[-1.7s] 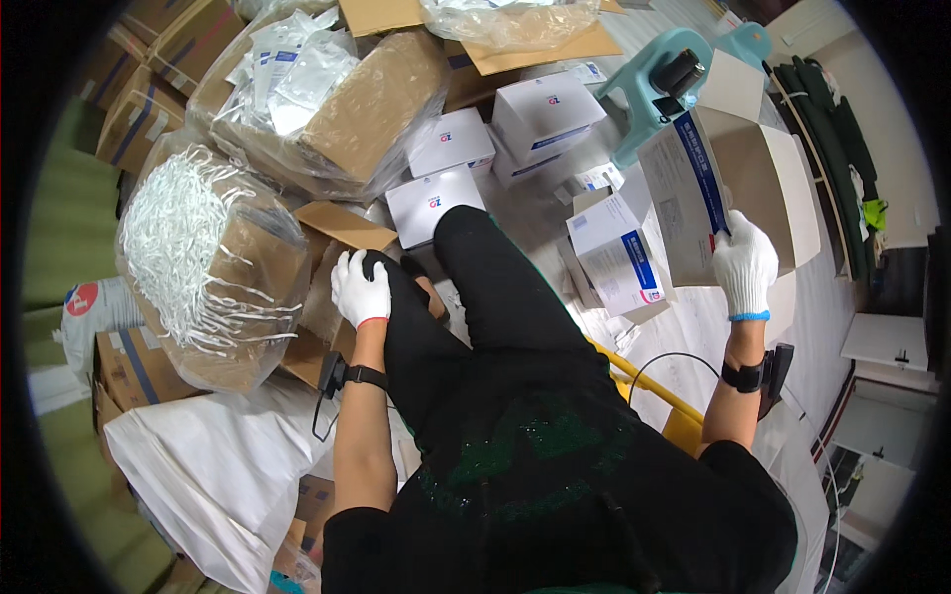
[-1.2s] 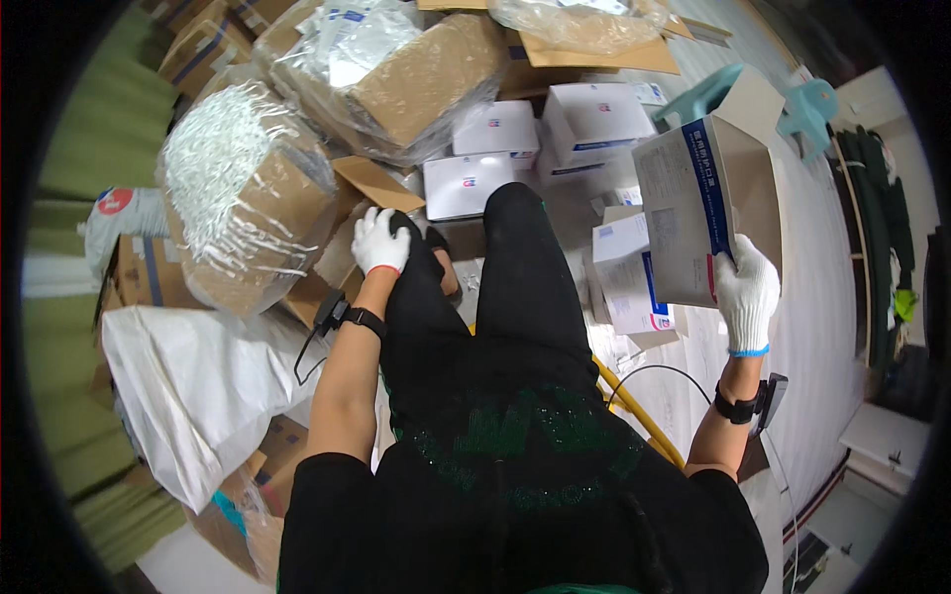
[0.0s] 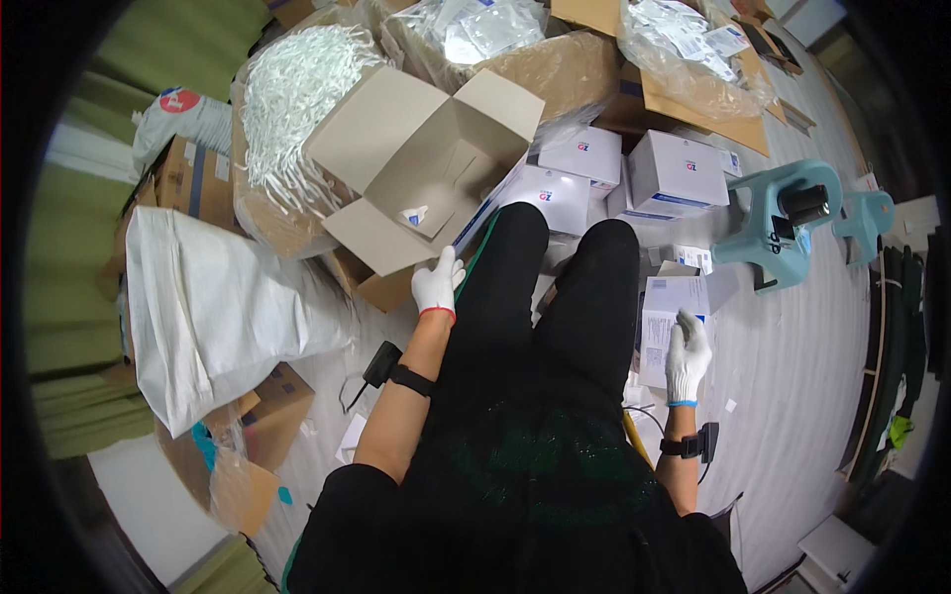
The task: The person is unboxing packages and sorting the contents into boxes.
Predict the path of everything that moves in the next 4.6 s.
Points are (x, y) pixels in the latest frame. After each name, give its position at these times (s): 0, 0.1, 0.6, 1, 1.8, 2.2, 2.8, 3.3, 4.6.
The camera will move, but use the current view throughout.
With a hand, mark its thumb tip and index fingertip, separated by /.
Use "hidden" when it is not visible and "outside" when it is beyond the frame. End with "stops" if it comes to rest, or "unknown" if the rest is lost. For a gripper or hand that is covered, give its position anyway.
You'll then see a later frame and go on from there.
white carton full of mask packets: (547, 198) (547, 198) (547, 198) (547, 198) (547, 198) (578, 196) (575, 200) (583, 196) (632, 221)
left hand: (449, 249)/(443, 252) (457, 261)/(445, 258) (448, 280)/(444, 273) (444, 283)/(443, 273) (569, 220)/(563, 203) (558, 209)/(560, 192) (568, 207)/(563, 199) (564, 197)/(562, 185) (620, 236)/(617, 230)
right hand: (677, 326)/(681, 311) (678, 332)/(679, 319) (660, 327)/(660, 316) (661, 319)/(659, 309) (593, 247)/(598, 246) (588, 207)/(588, 190) (584, 204)/(583, 189) (593, 203)/(593, 197) (651, 214)/(658, 207)

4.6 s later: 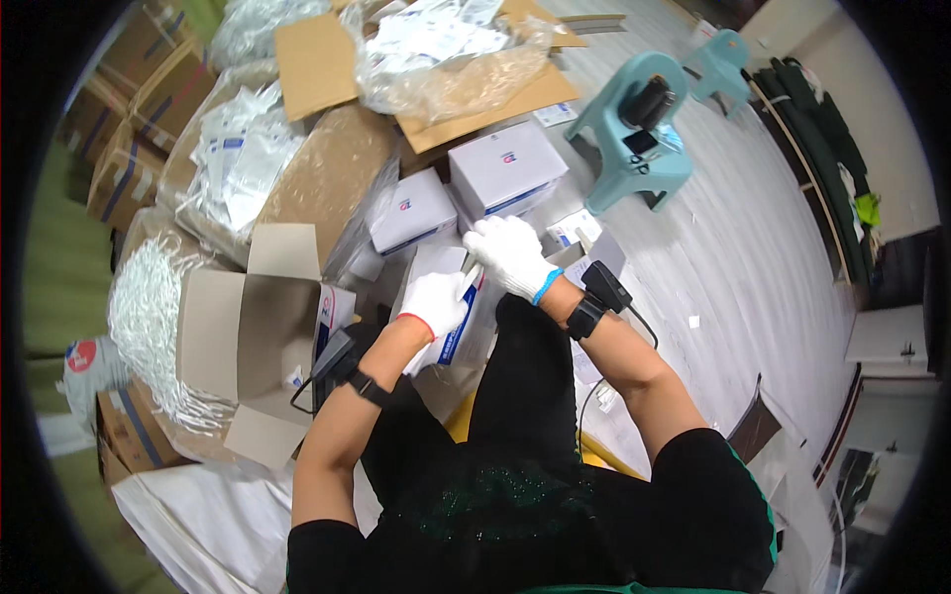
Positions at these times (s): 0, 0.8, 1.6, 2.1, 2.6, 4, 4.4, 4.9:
white carton full of mask packets: (446, 304) (513, 387) (492, 391) (482, 365) (476, 358) (459, 338) (473, 315) (479, 274)
left hand: (461, 301)/(457, 294) (396, 323)/(387, 229) (463, 311)/(454, 301) (431, 267)/(409, 272) (418, 306)/(409, 261) (379, 370)/(334, 341) (503, 348)/(514, 288) (499, 311)/(473, 270)
right hand: (477, 258)/(479, 249) (506, 400)/(512, 372) (565, 293)/(592, 254) (521, 260)/(522, 247) (519, 304)/(524, 254) (558, 340)/(561, 332) (560, 306)/(562, 308) (644, 176)/(650, 175)

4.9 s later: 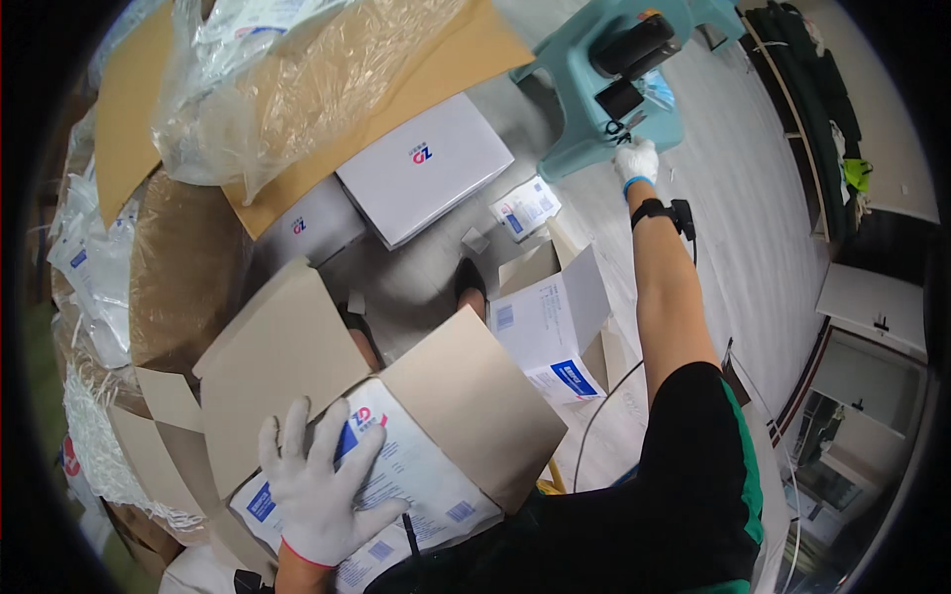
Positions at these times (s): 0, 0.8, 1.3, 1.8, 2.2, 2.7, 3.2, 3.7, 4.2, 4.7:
white carton full of mask packets: (371, 445) (357, 481) (404, 496) (374, 476) stops
black-handled scissors: (620, 131) (556, 192) (645, 534) (498, 551) (464, 546) (461, 552) (486, 567) (472, 570) (490, 557) (495, 569)
bunch of teal mask packets: (305, 527) (305, 527) (305, 527) (305, 527) (353, 529) (373, 563) outside outside outside (395, 584)
left hand: (405, 501)/(364, 437) (388, 504)/(360, 447) (425, 521)/(419, 511) (397, 551)/(318, 524) (369, 526)/(271, 491) (350, 550)/(319, 513) outside/(275, 587) outside (365, 587)/(292, 558) (340, 557)/(294, 522)
right hand: (624, 145)/(632, 141) (551, 198)/(543, 185) (579, 524)/(590, 462) (481, 532)/(484, 489) (464, 527)/(469, 485) (471, 530)/(468, 494) (471, 541)/(465, 510) (470, 542)/(460, 514) (476, 533)/(469, 500) (480, 543)/(475, 509)

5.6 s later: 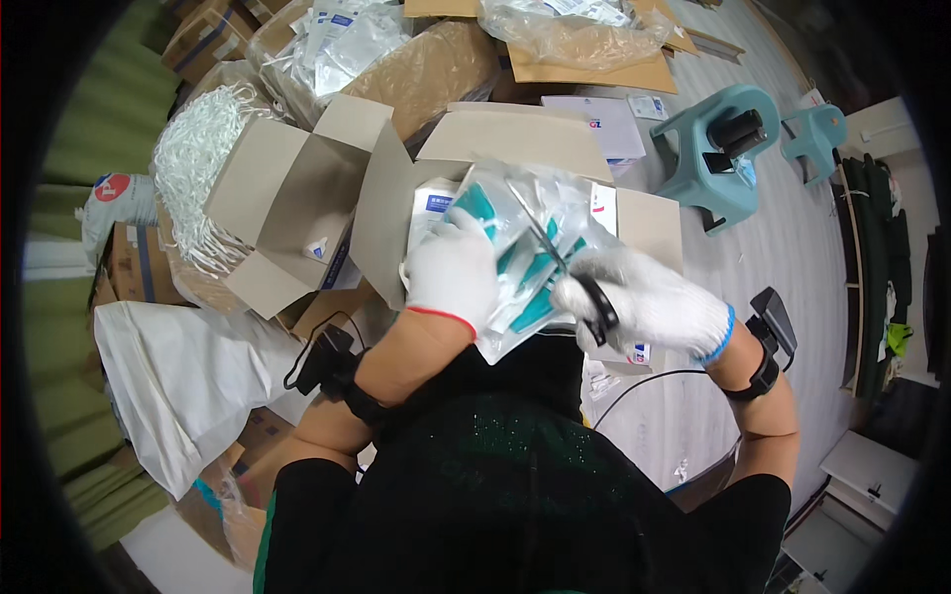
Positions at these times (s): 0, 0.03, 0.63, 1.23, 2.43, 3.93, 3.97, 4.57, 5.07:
black-handled scissors: (565, 267) (563, 263) (560, 286) (571, 283) (644, 152) (601, 301) (599, 301) (595, 324) (595, 331)
bunch of teal mask packets: (532, 260) (531, 260) (542, 268) (542, 268) (511, 187) (481, 211) (478, 208) (538, 210) (489, 191)
teal mask packet: hidden hidden (475, 273) (237, 184) (323, 239) stops
left hand: (467, 256)/(450, 224) (469, 258)/(452, 223) (428, 257)/(434, 231) (245, 205)/(239, 189) (499, 249)/(492, 173) (529, 253)/(533, 241) (529, 254)/(534, 240) (517, 272)/(525, 259) (513, 284)/(541, 268)
right hand: (549, 302)/(578, 327) (545, 288)/(575, 319) (560, 329)/(561, 312) (561, 335)/(566, 295) (621, 180)/(629, 150) (581, 334)/(586, 329) (580, 336)/(587, 331) (579, 358)/(591, 322) (565, 362)/(581, 334)

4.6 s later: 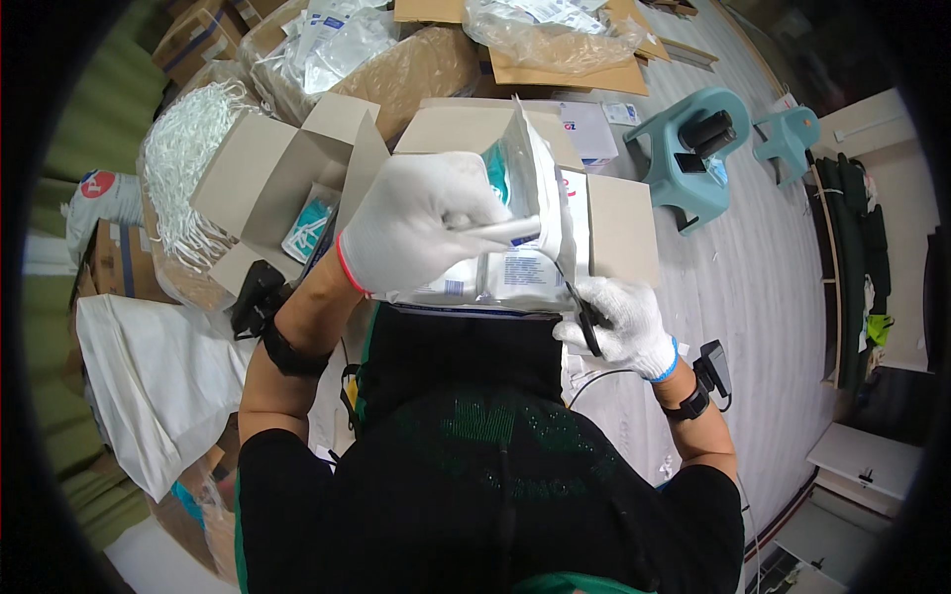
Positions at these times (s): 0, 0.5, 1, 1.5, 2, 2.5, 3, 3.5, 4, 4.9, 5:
black-handled scissors: (574, 297) (574, 301) (599, 281) (593, 247) (610, 246) (602, 251) (592, 248) (600, 337) (568, 306) (562, 326) (560, 325)
bunch of teal mask packets: (517, 178) (472, 165) (256, 155) (304, 205) (312, 219) stops
teal mask packet: (542, 234) (542, 234) (542, 234) (542, 234) (537, 236) (540, 226) (517, 206) (472, 227) (484, 233) stops
left hand: (499, 236)/(506, 223) (495, 250)/(520, 233) (181, 98)/(199, 82) (334, 215)/(323, 196) (516, 211)/(487, 175) (543, 212)/(524, 197) (502, 235)/(494, 206) (484, 240)/(481, 232) (529, 270)/(528, 263) (517, 310)/(531, 303) (528, 305)/(528, 298)
right hand: (560, 331)/(569, 295) (547, 330)/(560, 306) (573, 350)/(570, 298) (567, 287)/(585, 255) (588, 259)/(603, 249) (581, 267)/(591, 255) (582, 282)/(597, 256) (585, 382)/(581, 354) (550, 338)/(563, 342) (536, 350)/(554, 353) (536, 353)/(550, 355)

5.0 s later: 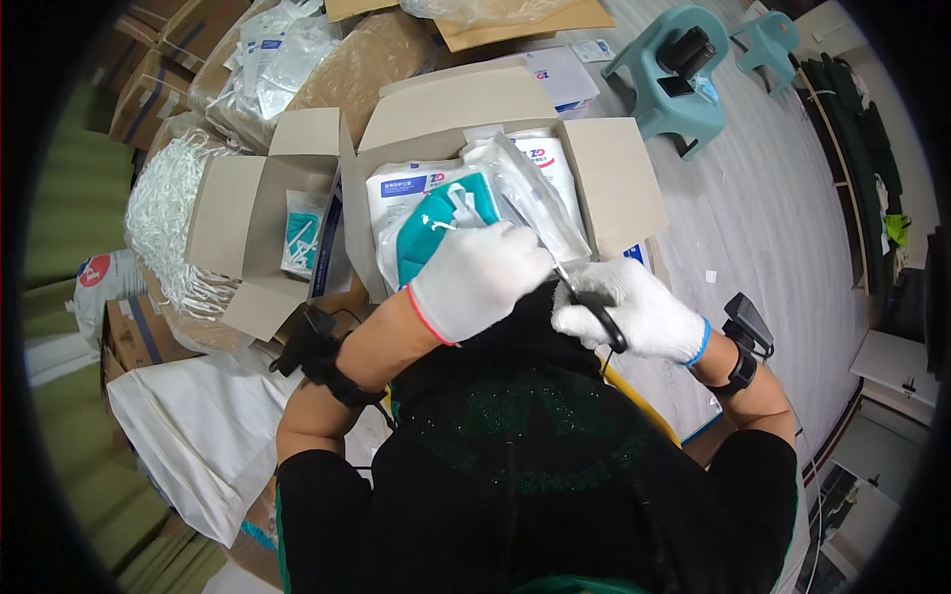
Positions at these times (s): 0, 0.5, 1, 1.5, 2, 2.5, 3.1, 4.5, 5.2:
black-handled scissors: (574, 290) (568, 274) (564, 281) (594, 280) (575, 228) (590, 208) (598, 217) (608, 262) (579, 222)
teal mask packet: (473, 215) (490, 207) (478, 221) (370, 188) (293, 249) (293, 249) (293, 249) (293, 249) hidden
teal mask packet: (547, 166) (547, 166) (547, 166) (547, 166) (547, 166) (547, 166) (537, 199) (159, 209) hidden
left hand: (535, 276)/(534, 269) (522, 253)/(504, 246) (496, 271)/(479, 262) (314, 170)/(302, 170) (255, 204)/(248, 204) (385, 148)/(391, 121) (545, 184)/(530, 170) (150, 195)/(134, 198) (317, 155)/(336, 158)
right hand: (553, 325)/(570, 323) (572, 315)/(564, 315) (575, 307)/(557, 317) (601, 358)/(576, 305) (565, 290)/(580, 223) (575, 247)/(597, 208) (582, 251)/(594, 220) (577, 293)/(598, 247) (553, 247)/(582, 222)

